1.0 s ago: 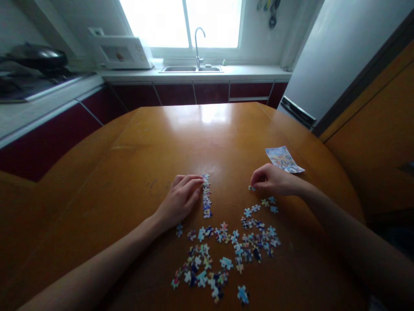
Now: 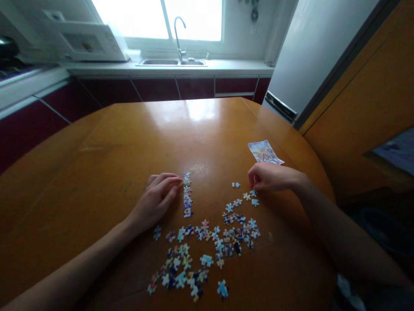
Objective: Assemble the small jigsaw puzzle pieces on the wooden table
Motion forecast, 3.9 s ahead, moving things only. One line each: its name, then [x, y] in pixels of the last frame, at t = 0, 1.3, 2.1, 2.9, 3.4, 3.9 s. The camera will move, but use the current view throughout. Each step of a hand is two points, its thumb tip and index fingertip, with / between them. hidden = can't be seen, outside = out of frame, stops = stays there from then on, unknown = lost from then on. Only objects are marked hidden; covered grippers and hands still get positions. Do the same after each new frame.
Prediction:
light blue edge jigsaw piece: [255, 202] hidden [188, 173] stops
left hand: [177, 187]/[181, 183] [176, 188]/[183, 187] [179, 193]/[187, 187] [181, 194]/[189, 186] [174, 189]/[187, 184] [161, 189]/[173, 179]
right hand: [257, 189]/[255, 190] [258, 202]/[257, 206] [191, 171]/[190, 173] [188, 171]/[186, 173] [189, 170]/[186, 174] [195, 168]/[186, 174]

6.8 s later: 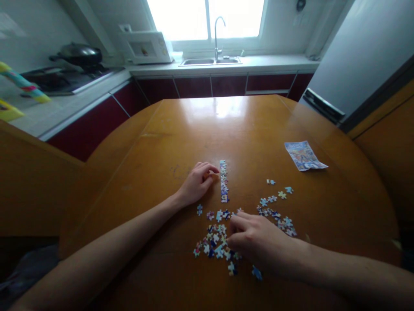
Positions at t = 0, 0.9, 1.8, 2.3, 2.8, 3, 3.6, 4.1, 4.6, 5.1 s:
navy and white edge jigsaw piece: hidden [236, 194] [229, 198] stops
left hand: [211, 175]/[217, 175] [213, 177]/[220, 177] [217, 199]/[226, 205] [218, 199]/[225, 205] [219, 199]/[225, 205] [219, 198]/[225, 204] [220, 200]/[231, 203] [219, 197]/[227, 201] [220, 199]/[230, 202] [222, 199]/[231, 203]
right hand: [235, 246]/[241, 254] [240, 195]/[234, 194] [233, 201]/[229, 202] [234, 201]/[230, 203] [233, 200]/[229, 203] [233, 200]/[230, 203] [233, 198]/[231, 200] [239, 194]/[238, 198] [236, 200]/[233, 204] [235, 200]/[232, 203]

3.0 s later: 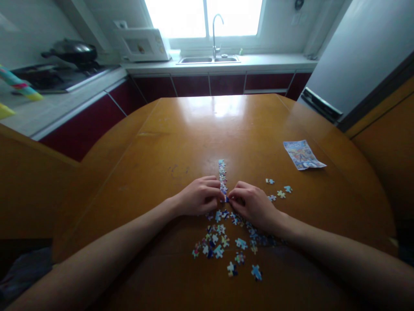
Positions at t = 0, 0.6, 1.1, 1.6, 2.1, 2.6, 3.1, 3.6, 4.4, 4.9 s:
left hand: [218, 199]/[224, 204] [219, 200]/[230, 203] [218, 197]/[226, 201] [219, 199]/[230, 202] [221, 199]/[230, 203] [220, 199]/[230, 199] [219, 183]/[225, 184] stops
right hand: [233, 200]/[229, 203] [232, 198]/[230, 200] [238, 194]/[237, 197] [235, 200]/[232, 204] [234, 200]/[232, 203] [238, 185]/[236, 190] [221, 235]/[222, 241] [218, 237]/[221, 242] stops

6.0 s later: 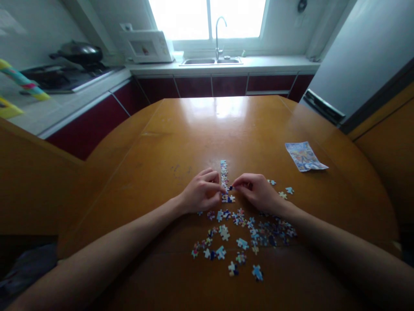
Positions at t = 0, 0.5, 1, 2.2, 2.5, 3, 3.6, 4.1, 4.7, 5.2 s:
right hand: [237, 187]/[233, 190] [235, 192]/[231, 197] [236, 193]/[231, 196] [232, 206]/[228, 208] [227, 232]/[233, 237] [231, 237]/[237, 244] [234, 245]/[239, 250] [244, 195]/[241, 200] [236, 202]/[234, 201] [237, 202]/[234, 200]

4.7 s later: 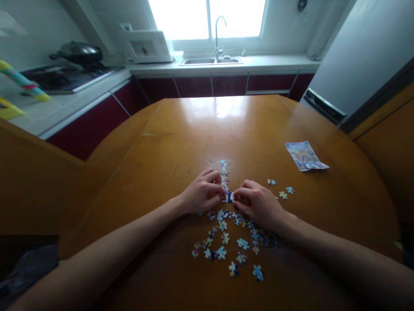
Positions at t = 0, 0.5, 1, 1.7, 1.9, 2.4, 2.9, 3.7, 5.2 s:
left hand: [220, 195]/[225, 198] [221, 197]/[230, 198] [219, 198]/[230, 196] [218, 185]/[227, 183] [218, 185]/[226, 186] [218, 186]/[224, 190] stops
right hand: [236, 202]/[235, 201] [237, 202]/[235, 200] [244, 190]/[239, 190] [249, 186]/[245, 187] [244, 193]/[241, 196] [236, 201]/[240, 199] [242, 192]/[243, 198] [250, 188]/[250, 194] [249, 188]/[249, 194]

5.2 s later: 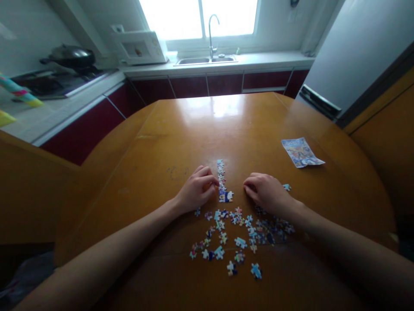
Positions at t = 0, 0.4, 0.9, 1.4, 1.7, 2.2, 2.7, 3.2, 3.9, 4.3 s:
right hand: [246, 187]/[246, 193] [246, 187]/[246, 193] [246, 186]/[249, 193] [246, 186]/[249, 193] [246, 186]/[249, 193] [246, 186]/[248, 192] [246, 187]/[248, 193] [251, 211]/[250, 218] [254, 211]/[253, 218] [255, 206]/[254, 213]

